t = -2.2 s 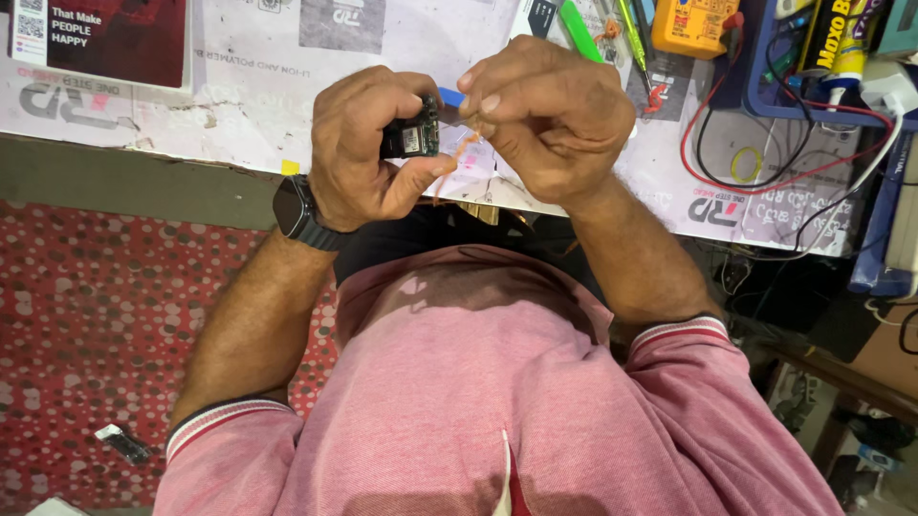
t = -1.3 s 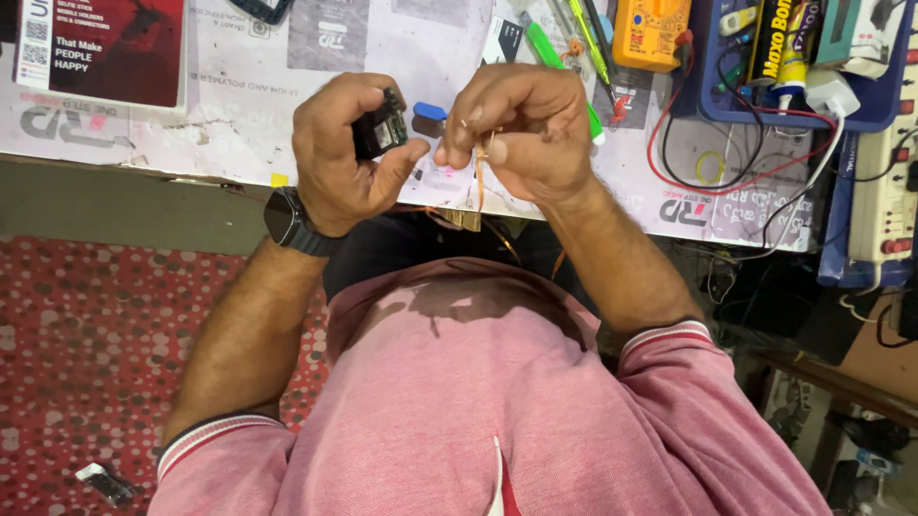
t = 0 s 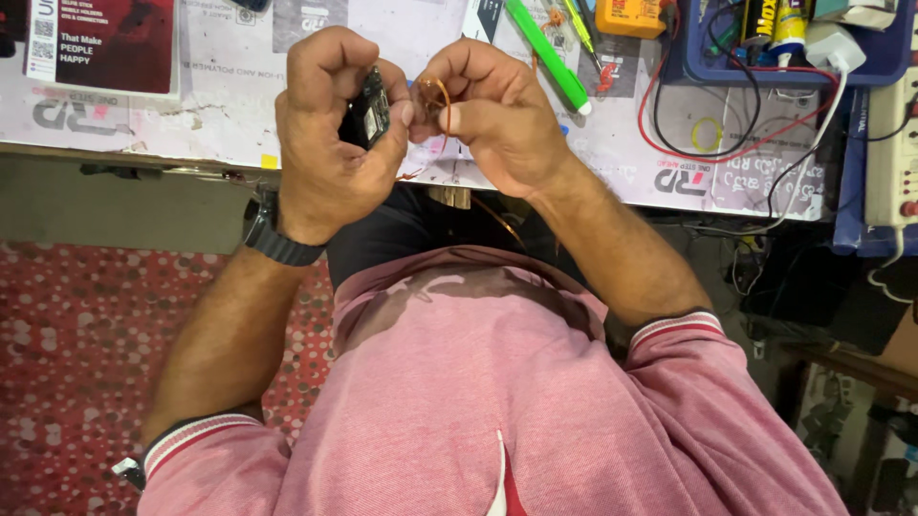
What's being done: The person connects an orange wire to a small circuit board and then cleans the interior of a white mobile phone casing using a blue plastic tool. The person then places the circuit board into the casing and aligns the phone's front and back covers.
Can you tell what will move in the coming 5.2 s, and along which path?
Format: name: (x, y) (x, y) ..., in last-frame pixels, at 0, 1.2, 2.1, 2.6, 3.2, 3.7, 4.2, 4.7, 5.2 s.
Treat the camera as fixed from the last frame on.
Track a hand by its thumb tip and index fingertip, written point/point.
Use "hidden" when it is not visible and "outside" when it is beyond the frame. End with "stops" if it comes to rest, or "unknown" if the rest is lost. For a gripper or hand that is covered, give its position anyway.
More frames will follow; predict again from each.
small phone circuit board: (369, 109) (317, 63) (367, 111) (352, 107) (337, 96) (349, 100) (362, 97) (371, 109) (368, 114)
orange wire: (442, 95) (452, 100) (440, 97) (439, 112) (442, 90) (463, 64) (467, 43) (470, 49) (443, 92)
left hand: (406, 97)/(360, 56) (363, 68)/(324, 43) (413, 109)/(380, 80) (399, 98)/(371, 72) (388, 87)/(347, 62) (398, 92)/(359, 73) (410, 92)/(376, 73) (417, 110)/(383, 78) (428, 162)/(385, 82)
right hand: (446, 115)/(427, 85) (464, 73)/(447, 64) (427, 104)/(422, 95) (419, 117)/(415, 100) (422, 98)/(418, 83) (442, 72)/(439, 64) (460, 55)/(445, 49) (456, 63)/(448, 52) (418, 102)/(418, 91)

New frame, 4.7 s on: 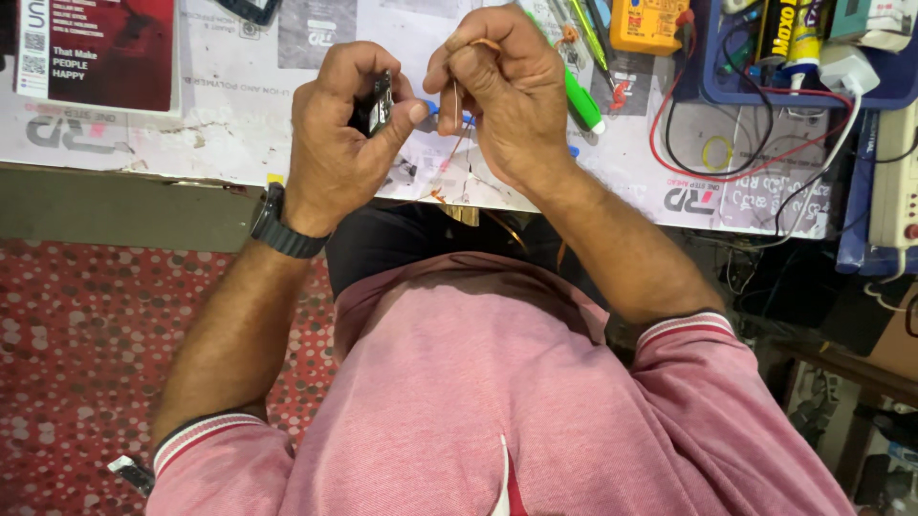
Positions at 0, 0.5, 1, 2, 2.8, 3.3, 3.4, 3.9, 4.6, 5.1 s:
small phone circuit board: (377, 105) (375, 110) (381, 111) (416, 70) (456, 23) (447, 32) stops
orange wire: (482, 44) (453, 89) (447, 101) (491, 47) (527, 10) (519, 26) (518, 25) (510, 30) (503, 18) (508, 12)
left hand: (424, 106)/(390, 72) (436, 161)/(392, 76) (440, 179)/(396, 75) (471, 95)/(429, 37) (484, 18)/outside (478, 23)/outside (475, 25)/outside (478, 22)/outside (484, 29)/outside (469, 19)/outside
right hand: (467, 59)/(458, 46) (427, 99)/(427, 88) (426, 109)/(426, 97) (464, 54)/(473, 46) (501, 4)/outside (492, 17)/(503, 11) (489, 17)/(502, 10) (477, 25)/(493, 11) (476, 17)/(492, 17) (480, 14)/(490, 17)

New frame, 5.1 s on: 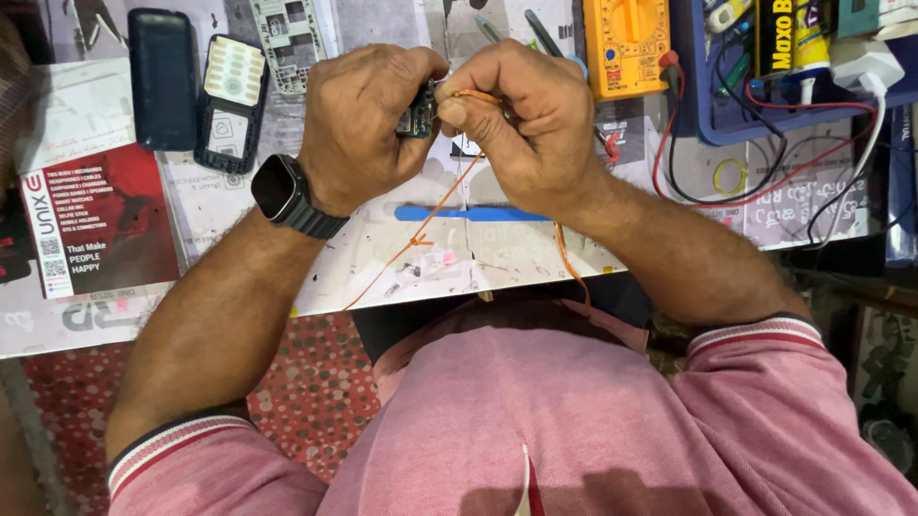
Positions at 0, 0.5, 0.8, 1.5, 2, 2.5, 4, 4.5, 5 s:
orange wire: (475, 96) (476, 89) (476, 93) (477, 81) (474, 74) (487, 86) (470, 99) stops

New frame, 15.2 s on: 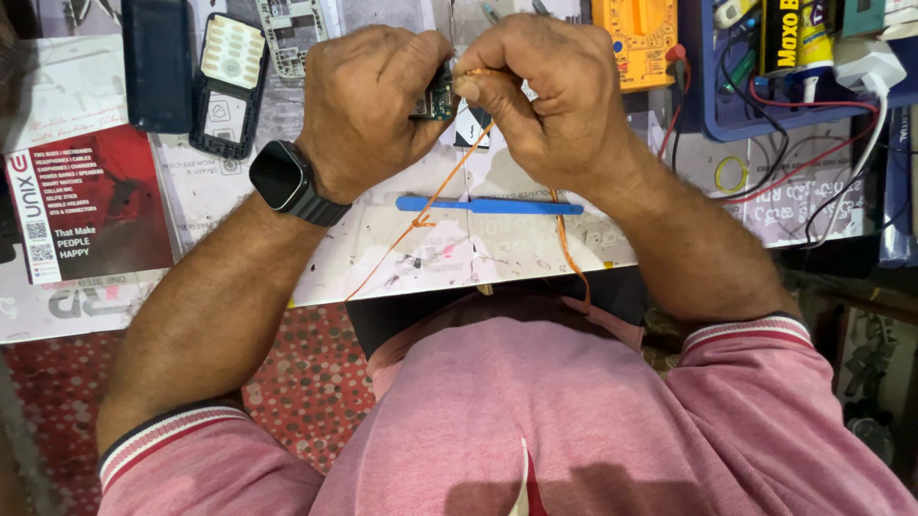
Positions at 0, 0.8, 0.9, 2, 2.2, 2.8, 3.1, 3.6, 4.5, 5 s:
small phone circuit board: (436, 93) (436, 96) (437, 95) (434, 97) (435, 97) (437, 99) (437, 99) (439, 100) (442, 114) (436, 104)
orange wire: (480, 72) (484, 63) (485, 62) (476, 74) (477, 75) (481, 71) (482, 71) (483, 70) (483, 77) (477, 93)
left hand: (449, 84)/(435, 59) (446, 78)/(436, 58) (445, 81)/(435, 61) (446, 81)/(433, 60) (447, 83)/(436, 59) (446, 79)/(435, 64) (444, 83)/(434, 64) (447, 87)/(435, 64) (452, 104)/(435, 80) (447, 91)/(438, 70)
right hand: (464, 80)/(476, 76) (461, 75)/(482, 89) (460, 74)/(481, 87) (459, 84)/(479, 78) (458, 82)/(477, 79) (461, 82)/(479, 85) (459, 80)/(481, 85) (465, 78)/(481, 82) (466, 92)/(489, 96) (467, 95)/(479, 90)

